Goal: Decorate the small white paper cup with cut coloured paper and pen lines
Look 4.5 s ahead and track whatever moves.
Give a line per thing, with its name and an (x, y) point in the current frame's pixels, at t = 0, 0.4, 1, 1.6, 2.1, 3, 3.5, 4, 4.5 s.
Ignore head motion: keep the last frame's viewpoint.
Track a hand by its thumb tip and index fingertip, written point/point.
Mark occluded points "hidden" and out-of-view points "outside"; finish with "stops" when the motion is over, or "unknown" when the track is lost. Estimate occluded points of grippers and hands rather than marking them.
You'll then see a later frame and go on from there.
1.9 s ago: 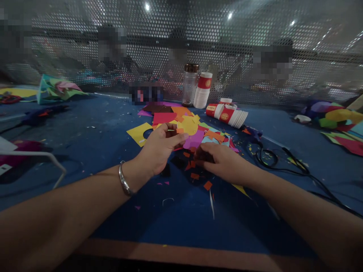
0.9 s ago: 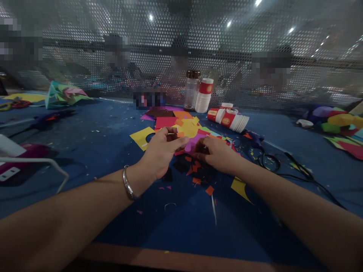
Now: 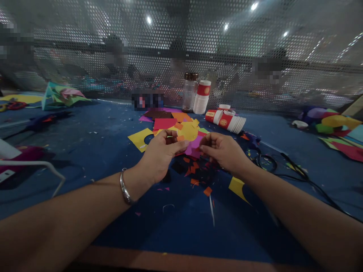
small white paper cup with coloured paper decorations: (188, 131) (187, 134) (191, 139) (190, 139) (191, 139) (192, 139) (192, 139) (193, 139) (195, 138)
left hand: (189, 142)/(176, 135) (192, 143)/(179, 135) (201, 152)/(184, 140) (201, 152)/(186, 141) (202, 152)/(188, 141) (201, 152)/(189, 139) (203, 152)/(189, 139) (200, 151)/(188, 139) (194, 147)/(184, 136)
right hand: (199, 148)/(200, 148) (200, 142)/(204, 139) (200, 138)/(205, 138) (200, 138)/(206, 138) (199, 138)/(204, 139) (198, 139)/(204, 137) (198, 140)/(204, 137) (200, 138)/(205, 136) (211, 137)/(213, 135)

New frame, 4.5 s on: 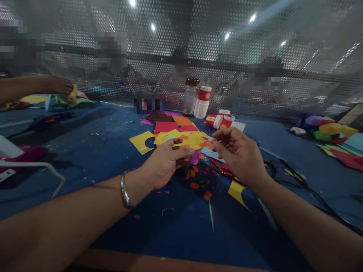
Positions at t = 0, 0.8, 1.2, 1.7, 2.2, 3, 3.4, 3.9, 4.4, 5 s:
small white paper cup with coloured paper decorations: (195, 142) (198, 147) (198, 148) (200, 143) (197, 151) (190, 157) (185, 149) (178, 156) stops
left hand: (194, 151)/(185, 139) (195, 151)/(195, 144) (195, 149)/(196, 143) (185, 131)/(187, 137) (202, 152)/(195, 147) (193, 150)/(190, 151) (189, 145)/(186, 143) (182, 151)/(178, 146) (202, 156)/(196, 152) (201, 155)/(197, 159)
right hand: (211, 142)/(213, 139) (209, 153)/(202, 145) (209, 152)/(203, 146) (206, 150)/(208, 147) (202, 157)/(201, 155) (209, 143)/(213, 151) (210, 145)/(216, 152) (206, 149)/(214, 153) (201, 156)/(205, 159) (200, 157)/(203, 160)

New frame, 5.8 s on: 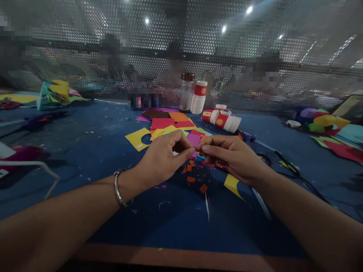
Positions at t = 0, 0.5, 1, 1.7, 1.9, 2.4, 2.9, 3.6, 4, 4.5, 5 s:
small white paper cup with coloured paper decorations: hidden hidden (175, 152) (174, 152) (174, 151) (192, 143) (194, 144) (192, 146) (191, 149) (191, 148) (189, 141)
left hand: (195, 149)/(190, 152) (190, 143)/(192, 141) (182, 146)/(180, 143) (179, 157)/(175, 142) (179, 154)/(175, 140) (192, 151)/(196, 127) (188, 152)/(199, 127) (190, 148)/(188, 137) (193, 155)/(190, 147) (193, 146)/(190, 144) (186, 136)/(188, 138)
right hand: (197, 150)/(199, 152) (198, 149)/(198, 152) (210, 135)/(210, 139) (206, 138)/(207, 145) (206, 139)/(206, 146) (197, 143)/(202, 150) (193, 148)/(201, 153) (196, 149)/(199, 154) (196, 151)/(197, 153) (197, 149)/(195, 150) (200, 149)/(202, 152)

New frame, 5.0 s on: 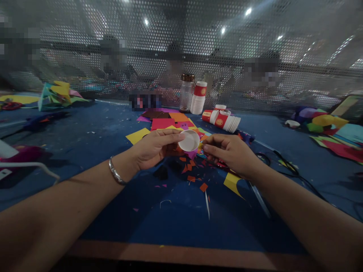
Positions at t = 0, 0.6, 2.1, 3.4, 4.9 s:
small white paper cup with coloured paper decorations: (189, 141) (189, 135) (189, 133) (190, 179) (189, 179)
left hand: (186, 136)/(188, 137) (184, 131)/(189, 129) (186, 130)/(187, 131) (195, 172)/(190, 174) (153, 124)/(153, 122)
right hand: (200, 148)/(202, 152) (195, 150)/(198, 154) (193, 149)/(199, 153) (213, 139)/(217, 144) (238, 142)/(242, 146)

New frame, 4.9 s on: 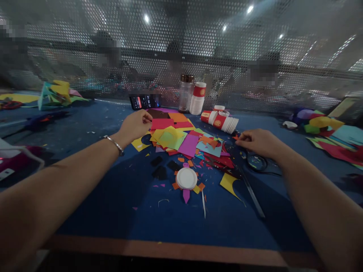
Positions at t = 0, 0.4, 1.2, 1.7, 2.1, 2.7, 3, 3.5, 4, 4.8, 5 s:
clear ballpoint pen with black ends: (252, 193) (252, 193) (252, 193) (252, 193) (252, 193) (252, 190) (258, 175) (227, 173) (219, 173) (216, 175) (216, 176)
left hand: (152, 125)/(152, 123) (179, 140)/(171, 126) (180, 150)/(176, 128) (187, 146)/(187, 140) (189, 200)/(195, 167) (185, 193)/(195, 158) (187, 195)/(196, 160) (186, 191)/(195, 157) (187, 190)/(196, 156) stops
right hand: (235, 143)/(240, 147) (236, 144)/(240, 148) (233, 152)/(237, 156) (253, 182)/(241, 184) (267, 188)/(249, 194) (259, 178)/(250, 187) (239, 171)/(237, 172) (213, 168)/(209, 174) (210, 170)/(205, 175) (205, 173)/(202, 179) (205, 174)/(203, 179)

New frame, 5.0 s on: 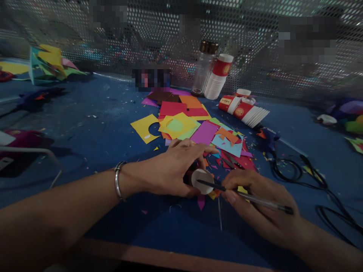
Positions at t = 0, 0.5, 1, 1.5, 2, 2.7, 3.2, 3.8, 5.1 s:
clear ballpoint pen with black ends: (246, 196) (251, 201) (255, 203) (261, 200) (261, 196) (252, 193) (245, 192) (245, 196) (258, 195)
right hand: (230, 188)/(228, 196) (236, 191)/(230, 200) (240, 194)/(236, 204) (242, 190)/(241, 199) (241, 186)/(241, 195) (234, 184)/(232, 191) (229, 185)/(228, 194) (229, 189)/(227, 199) (238, 186)/(236, 195)

